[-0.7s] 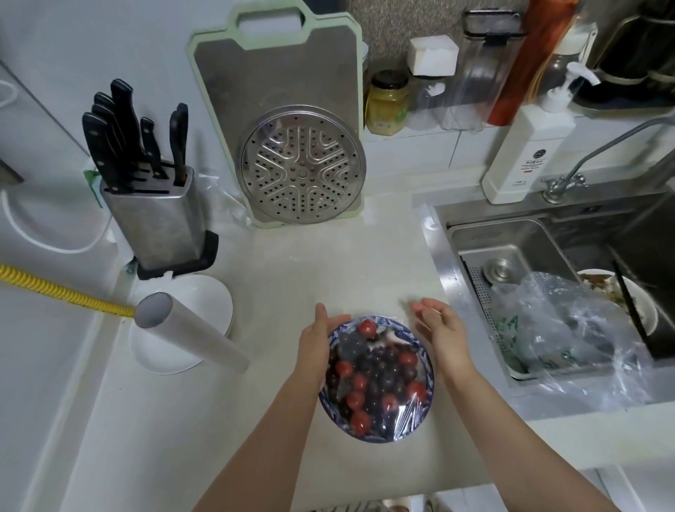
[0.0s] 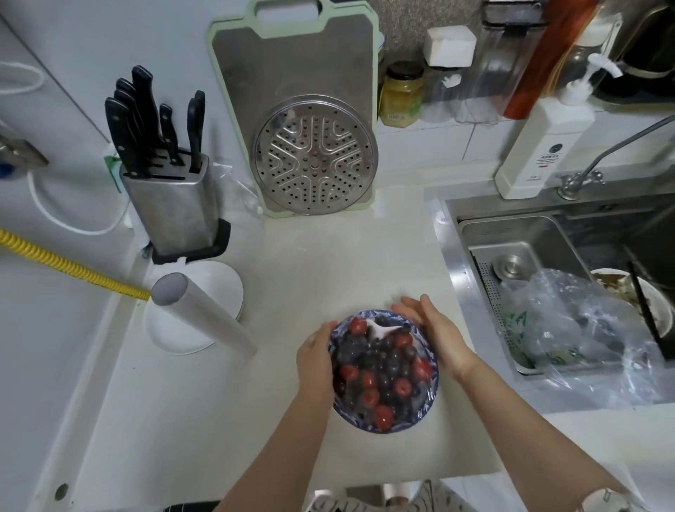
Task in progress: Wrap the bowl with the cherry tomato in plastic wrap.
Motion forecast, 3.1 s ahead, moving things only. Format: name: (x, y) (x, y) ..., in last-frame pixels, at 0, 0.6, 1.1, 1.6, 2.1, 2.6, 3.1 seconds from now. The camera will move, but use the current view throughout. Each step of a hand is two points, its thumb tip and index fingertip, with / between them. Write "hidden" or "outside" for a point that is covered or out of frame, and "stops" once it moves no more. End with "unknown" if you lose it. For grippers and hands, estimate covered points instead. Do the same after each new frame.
blue patterned bowl of cherry tomatoes and dark berries covered in plastic wrap: (382, 371) (379, 373) (381, 359) (378, 349) (377, 342) (369, 298) (367, 282)
left hand: (335, 324)/(350, 331) (320, 325)/(325, 327) (319, 321)/(353, 324) (313, 335)/(348, 326) (300, 333)/(343, 328) (301, 293)/(338, 285) (341, 254)/(358, 267)
right hand: (418, 292)/(394, 302) (440, 314)/(414, 309) (440, 294)/(409, 298) (443, 304)/(409, 303) (449, 323)/(415, 317) (429, 282)/(402, 283) (406, 259)/(386, 271)

